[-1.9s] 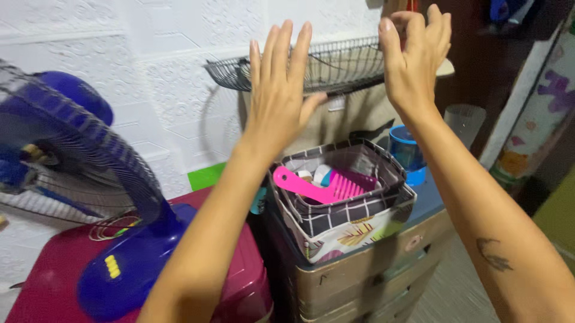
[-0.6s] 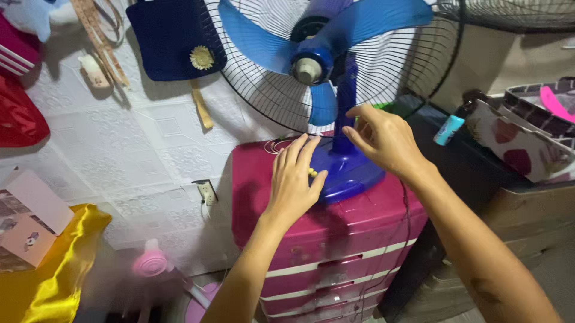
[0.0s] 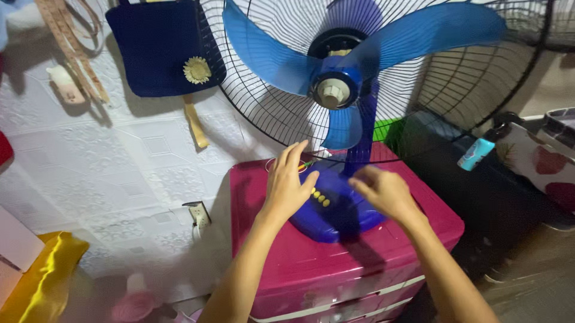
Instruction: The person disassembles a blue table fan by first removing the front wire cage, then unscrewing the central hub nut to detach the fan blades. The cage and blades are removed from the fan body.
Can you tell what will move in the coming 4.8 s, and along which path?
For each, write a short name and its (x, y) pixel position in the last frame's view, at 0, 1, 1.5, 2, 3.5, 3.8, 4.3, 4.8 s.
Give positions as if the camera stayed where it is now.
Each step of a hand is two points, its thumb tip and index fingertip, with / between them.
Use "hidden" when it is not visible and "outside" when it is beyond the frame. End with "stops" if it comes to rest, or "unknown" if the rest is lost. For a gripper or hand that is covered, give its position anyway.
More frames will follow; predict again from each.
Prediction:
blue table fan body with rear guard: (361, 126) (359, 140) (350, 132) (347, 141) stops
blue three-blade fan propeller: (338, 79) (338, 79) (338, 79) (338, 79) (342, 77) (345, 77) (349, 80) (355, 79)
gray hub nut: (333, 92) (333, 92) (333, 92) (333, 92) (349, 93) (349, 93) (352, 95) (358, 97)
left hand: (316, 175)/(304, 142) (308, 162)/(307, 137) (319, 158)/(318, 132) (318, 117)/(311, 113) (306, 84)/(316, 82) (307, 89)/(315, 88) (326, 130)/(319, 121) (341, 113)/(340, 89)
right hand: (353, 182)/(360, 175) (343, 161)/(371, 142) (343, 166)/(340, 154) (350, 186)/(361, 186) (338, 103)/(360, 101) (350, 98)/(350, 116) (361, 108)/(379, 99) (358, 116)/(354, 113)

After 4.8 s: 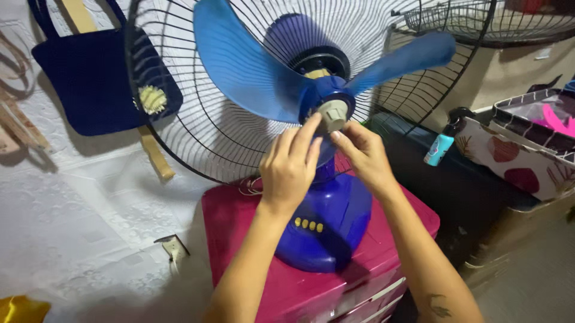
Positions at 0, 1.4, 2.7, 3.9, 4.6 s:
blue table fan body with rear guard: (323, 153) (323, 153) (300, 133) (288, 131) (288, 131)
gray hub nut: (332, 115) (331, 109) (341, 110) (340, 113) (344, 114)
left hand: (319, 138)/(315, 114) (315, 134)/(293, 120) (281, 125)/(282, 115) (281, 126)/(287, 110) (286, 124)/(289, 111)
right hand: (334, 135)/(329, 131) (330, 139)/(336, 135) (319, 115)/(354, 123) (323, 105)/(350, 120) (325, 122)/(351, 125)

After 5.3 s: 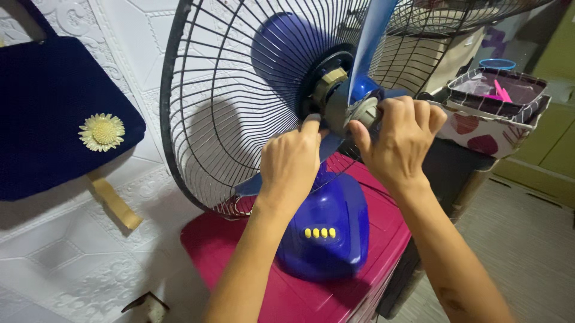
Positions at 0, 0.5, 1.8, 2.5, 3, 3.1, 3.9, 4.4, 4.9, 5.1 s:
right hand: (349, 121)/(382, 110) (354, 115)/(381, 119) (368, 102)/(372, 121) (359, 114)/(383, 102) (356, 111)/(377, 102) (354, 118)/(377, 104) (369, 110)/(376, 113) (367, 111)/(376, 118) (361, 117)/(378, 116) (367, 122)/(387, 113)

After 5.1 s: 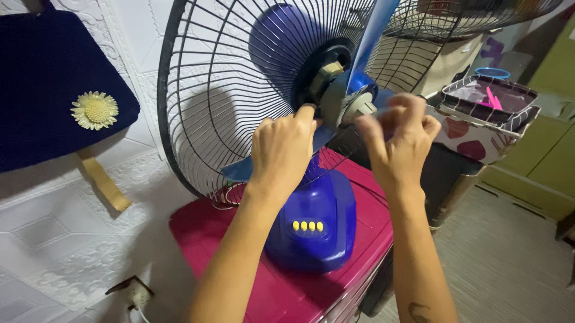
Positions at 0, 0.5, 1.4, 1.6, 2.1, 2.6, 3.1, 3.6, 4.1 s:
right hand: (364, 119)/(384, 111) (371, 112)/(380, 119) (349, 125)/(375, 106) (357, 118)/(374, 119) (355, 120)/(378, 114) (353, 120)/(376, 107) (357, 125)/(377, 108) (355, 130)/(378, 107) (370, 114)/(375, 122)

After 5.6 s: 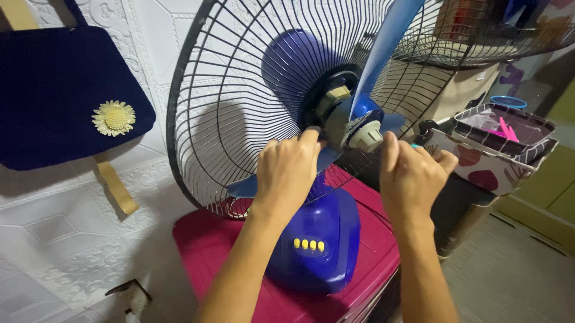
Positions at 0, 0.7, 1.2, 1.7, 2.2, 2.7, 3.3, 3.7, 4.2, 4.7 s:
gray hub nut: (367, 136) (366, 138) (373, 140) (388, 164) (299, 249) (284, 269) (267, 294) stops
left hand: (319, 145)/(314, 135) (319, 144)/(315, 135) (320, 147)/(315, 139) (321, 148)/(317, 132) (322, 160)/(319, 134) (319, 157)/(317, 133) (325, 116)/(341, 93) (333, 120)/(347, 83) (333, 112)/(346, 87) (333, 104)/(346, 88)
right hand: (389, 138)/(391, 148) (371, 140)/(383, 144) (354, 155)/(379, 132) (388, 169)/(384, 158) (299, 264)/(295, 235) (267, 316)/(252, 279) (338, 152)/(394, 107) (366, 160)/(390, 103) (344, 147)/(349, 120) (342, 152)/(354, 115)

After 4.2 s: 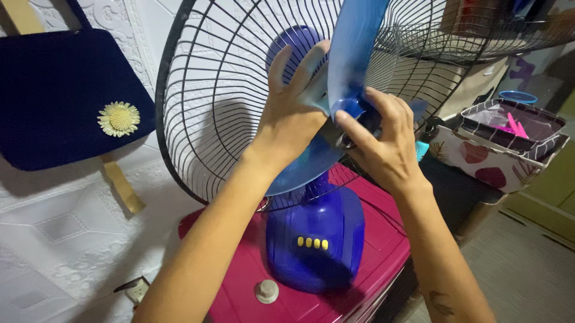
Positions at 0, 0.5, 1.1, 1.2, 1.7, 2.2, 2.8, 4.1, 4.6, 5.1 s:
blue table fan body with rear guard: (317, 157) (317, 157) (317, 157) (317, 157) (317, 157) (317, 157) (317, 157) (336, 162) (325, 160) (325, 160)
blue three-blade fan propeller: (354, 119) (353, 124) (360, 133) (368, 140) (390, 178) (399, 203) (435, 218) (431, 267) (350, 315) (311, 280)
left hand: (328, 108)/(342, 83) (329, 100)/(342, 83) (327, 96)/(338, 84) (329, 101)/(340, 89) (314, 140)/(330, 124) (304, 201)/(304, 181) (316, 230)/(318, 213) (375, 285)/(375, 259) (290, 297)/(281, 266) (276, 291)/(273, 267)
right hand: (342, 143)/(344, 116) (340, 149)/(349, 111) (345, 150)/(363, 111) (349, 153)/(372, 117) (362, 190)/(410, 170) (367, 221)/(408, 179) (443, 253)/(430, 198) (446, 302)/(422, 232) outside/(333, 278) (334, 312)/(295, 260)

